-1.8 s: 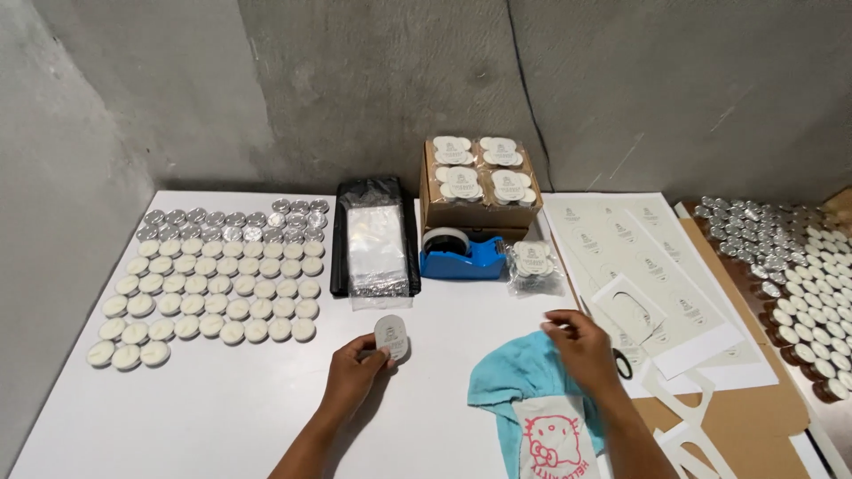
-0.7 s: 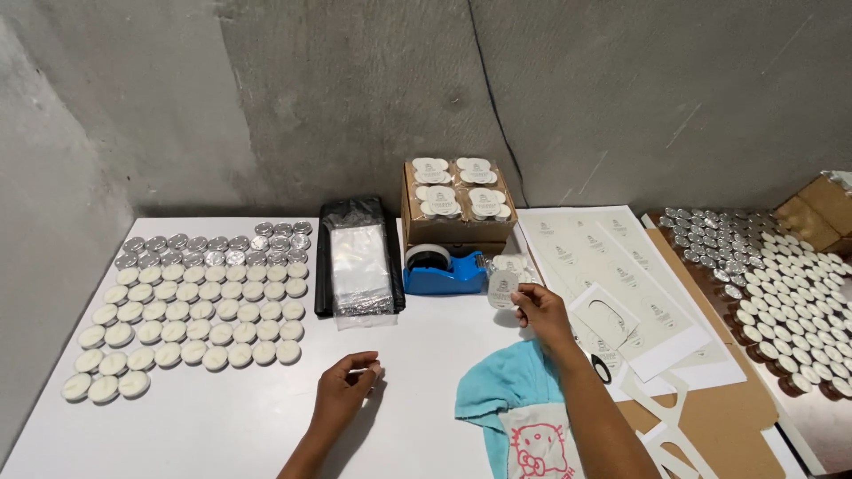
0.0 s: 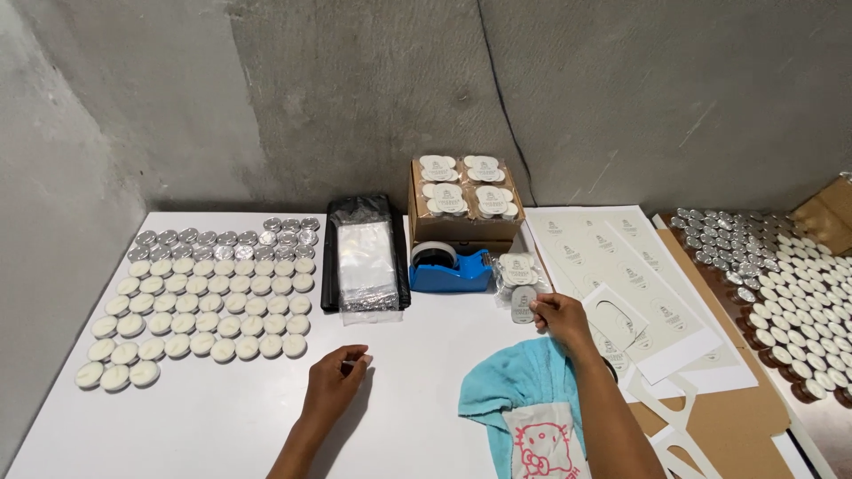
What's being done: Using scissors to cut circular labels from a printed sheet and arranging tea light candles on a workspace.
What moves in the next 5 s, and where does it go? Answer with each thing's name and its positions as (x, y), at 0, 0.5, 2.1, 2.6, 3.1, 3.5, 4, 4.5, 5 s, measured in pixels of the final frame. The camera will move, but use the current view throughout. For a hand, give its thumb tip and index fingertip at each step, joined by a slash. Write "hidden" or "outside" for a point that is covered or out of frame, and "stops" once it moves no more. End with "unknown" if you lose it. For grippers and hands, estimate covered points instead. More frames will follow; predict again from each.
oval printed paper label: (523, 303) (526, 325) stops
turquoise Hello Kitty cloth: (524, 403) (524, 403) (524, 403) (498, 389) (491, 404) (481, 399) (455, 393) (461, 394) (463, 395)
white tea light candle: (144, 373) (144, 373) (136, 376) (209, 369) (373, 366) (397, 386) hidden hidden hidden
left hand: (367, 359)/(368, 352) (304, 345)/(303, 350) (160, 372)/(130, 377) (229, 366)/(204, 361) (376, 379)/(372, 357) (395, 401)/(394, 378) (411, 416)/(413, 394) stops
right hand: (532, 304)/(532, 300) (568, 324)/(567, 319) unknown

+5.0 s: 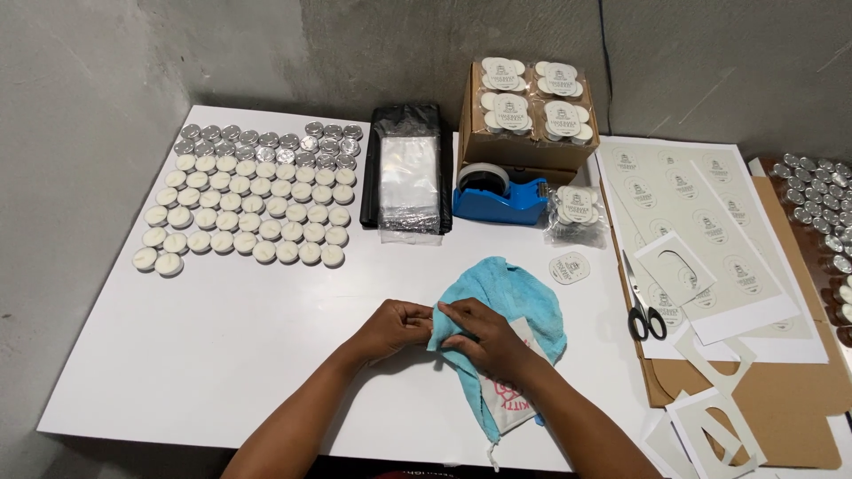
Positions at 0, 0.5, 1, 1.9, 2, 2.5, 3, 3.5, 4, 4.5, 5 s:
turquoise Hello Kitty cloth: (505, 334) (506, 333) (507, 332) (533, 352) (547, 356) (565, 353) (566, 346) (555, 315) (552, 299) (559, 315) (565, 334)
white tea light candle: hidden (440, 319) (441, 323) (458, 282) (474, 267) (521, 238) stops
white tea light candle: (168, 263) (168, 263) (168, 263) (168, 263) (168, 263) (168, 263) (168, 263) (168, 263) (172, 263) (178, 263) (313, 239)
left hand: (436, 335)/(440, 318) (443, 334)/(445, 308) (440, 338)/(443, 312) (461, 295)/(458, 270) (474, 279)/(473, 256) (520, 248)/(513, 220) (461, 287)/(457, 272) (290, 281)/(289, 287) (188, 260)/(145, 265) (190, 261)/(151, 263) (323, 250)/(305, 217)
right hand: (445, 336)/(438, 302) (455, 327)/(443, 310) (455, 328)/(442, 304) (479, 345)/(471, 322) (492, 342)/(488, 320) (512, 328)/(510, 306) (514, 326)/(508, 306) (514, 319)/(510, 301) (511, 315)/(504, 293) (511, 321)/(507, 302) (510, 326)/(506, 306)

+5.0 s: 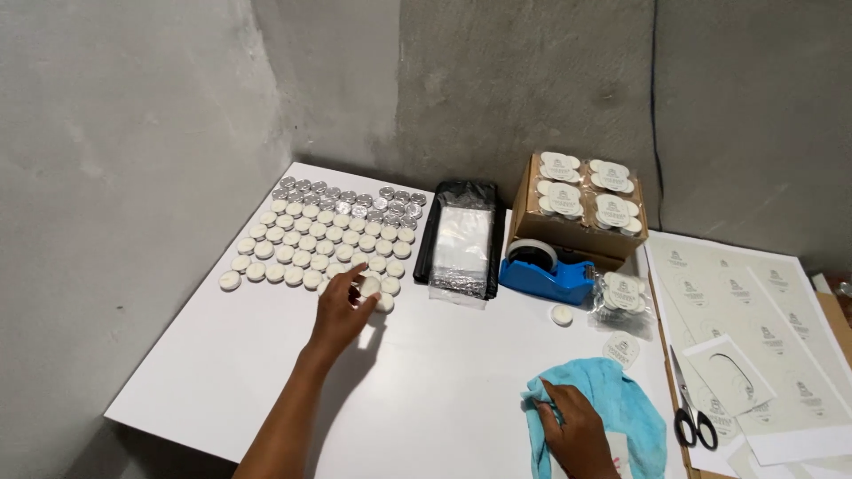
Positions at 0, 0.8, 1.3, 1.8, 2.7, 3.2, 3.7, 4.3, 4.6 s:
turquoise Hello Kitty cloth: (600, 422) (578, 431) (553, 419) (551, 419) (550, 419) (548, 420) (557, 420) (585, 430) (584, 430)
white tea light candle: (369, 286) (478, 361) hidden hidden hidden hidden (492, 372) (521, 320) (535, 309)
left hand: (376, 296)/(366, 265) (476, 372)/(476, 344) (479, 384)/(491, 368) (471, 388)/(487, 378) (484, 385)/(493, 378) (481, 388)/(489, 375) (488, 387)/(489, 366) (520, 332)/(517, 302) (535, 320)/(529, 285)
right hand: (542, 404)/(540, 382) (519, 410)/(523, 384) (488, 398)/(484, 375) (485, 402)/(479, 378) (491, 399)/(490, 375) (491, 402)/(495, 366) (500, 394)/(500, 374) (526, 388)/(528, 368) (526, 389)/(526, 368)

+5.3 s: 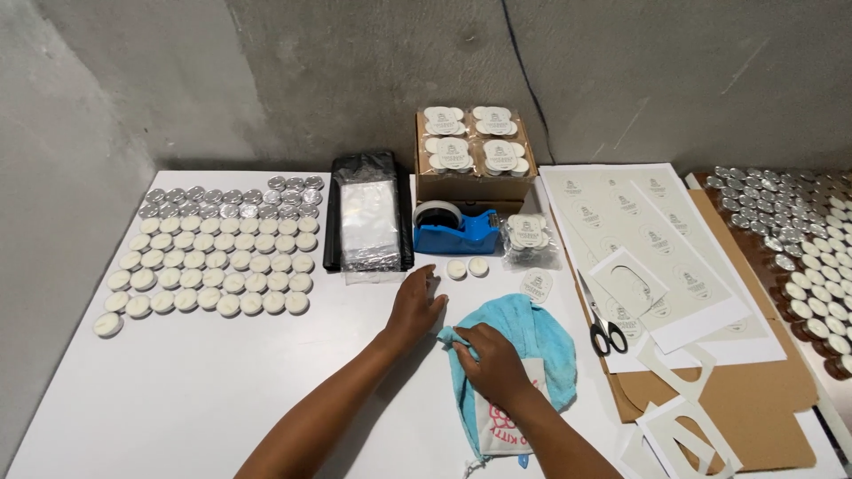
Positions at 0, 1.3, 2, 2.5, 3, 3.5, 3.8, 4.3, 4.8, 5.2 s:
turquoise Hello Kitty cloth: (515, 370) (515, 350) (514, 347) (516, 356) (517, 368) (513, 370) (508, 369) (498, 368) stops
white tea light candle: (108, 325) (108, 325) (120, 324) (194, 324) (331, 322) (405, 334) (427, 345) stops
left hand: (445, 298)/(433, 265) (129, 336)/(86, 336) (133, 324)/(101, 326) (206, 330)/(186, 322) (334, 334)/(326, 315) (407, 349)/(408, 326) (423, 357)/(429, 337) (425, 359)/(432, 346) (424, 359)/(431, 344) (427, 354)/(428, 338)
right hand: (457, 346)/(454, 328) (462, 344)/(459, 328) (461, 345)/(458, 327) (460, 346)/(457, 329) (457, 348)/(454, 330) (454, 350)/(456, 327) (446, 357)/(439, 343) (437, 364)/(429, 332) (434, 366)/(428, 331) (441, 358)/(431, 336)

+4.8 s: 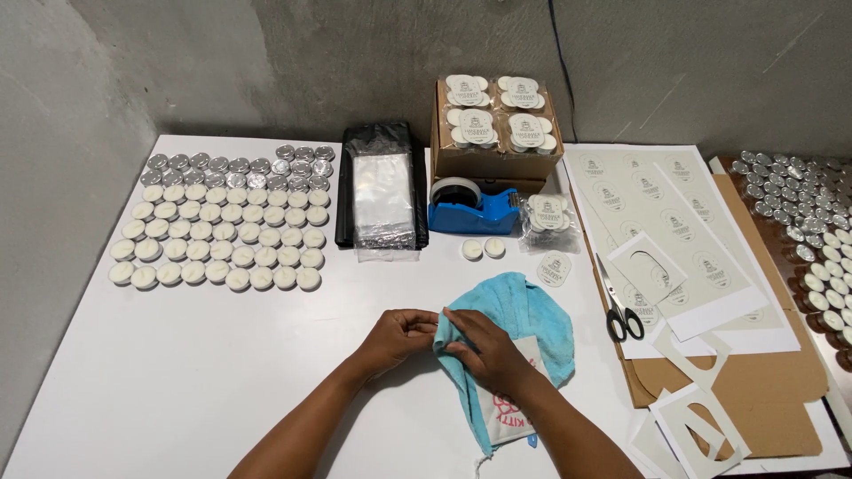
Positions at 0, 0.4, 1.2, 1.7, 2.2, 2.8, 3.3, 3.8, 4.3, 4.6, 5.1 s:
turquoise Hello Kitty cloth: (511, 349) (512, 350) (521, 352) (551, 356) (551, 356) (550, 354) (550, 345) (548, 323) (544, 315) (544, 316) (548, 340)
white tea light candle: (442, 326) (442, 326) (448, 310) (488, 274) (497, 268) stops
left hand: (440, 339)/(447, 324) (443, 334)/(443, 317) (452, 324)/(443, 303) (490, 285)/(481, 257) (495, 282)/(488, 254) (433, 307)/(426, 290) (325, 293)/(314, 281) (318, 283)/(297, 266) (318, 281)/(298, 265) (319, 282)/(301, 269) (321, 290)/(302, 276)
right hand: (450, 346)/(444, 311) (456, 338)/(447, 316) (457, 334)/(457, 324) (495, 329)/(494, 317) stops

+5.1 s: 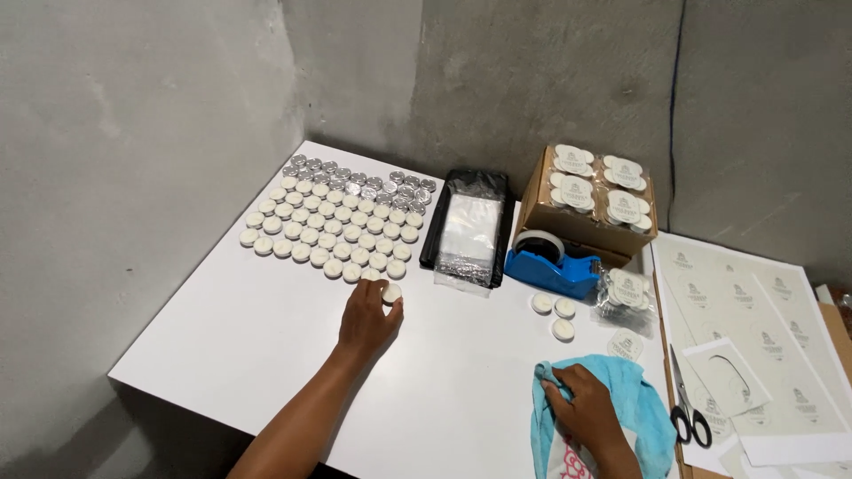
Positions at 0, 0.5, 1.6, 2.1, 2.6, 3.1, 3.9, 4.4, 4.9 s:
turquoise Hello Kitty cloth: (602, 419) (600, 433) (582, 422) (575, 420) (571, 418) (573, 421) (604, 431) stops
white tea light candle: (391, 293) (408, 302) (502, 360) (504, 363) (506, 367) (509, 371) (538, 327) (548, 323) (547, 324)
left hand: (397, 301)/(384, 284) (412, 313)/(402, 296) (501, 366)/(502, 354) (505, 381)/(513, 370) (505, 379)/(511, 367) (505, 382)/(507, 362) (536, 338)/(533, 314) (545, 334)/(540, 306) (547, 335)/(541, 310)
right hand: (546, 385)/(548, 372) (542, 387)/(544, 371) (518, 385)/(517, 366) (510, 391)/(511, 358) (506, 393)/(512, 356) (514, 390)/(513, 397) (548, 390)/(544, 378) stops

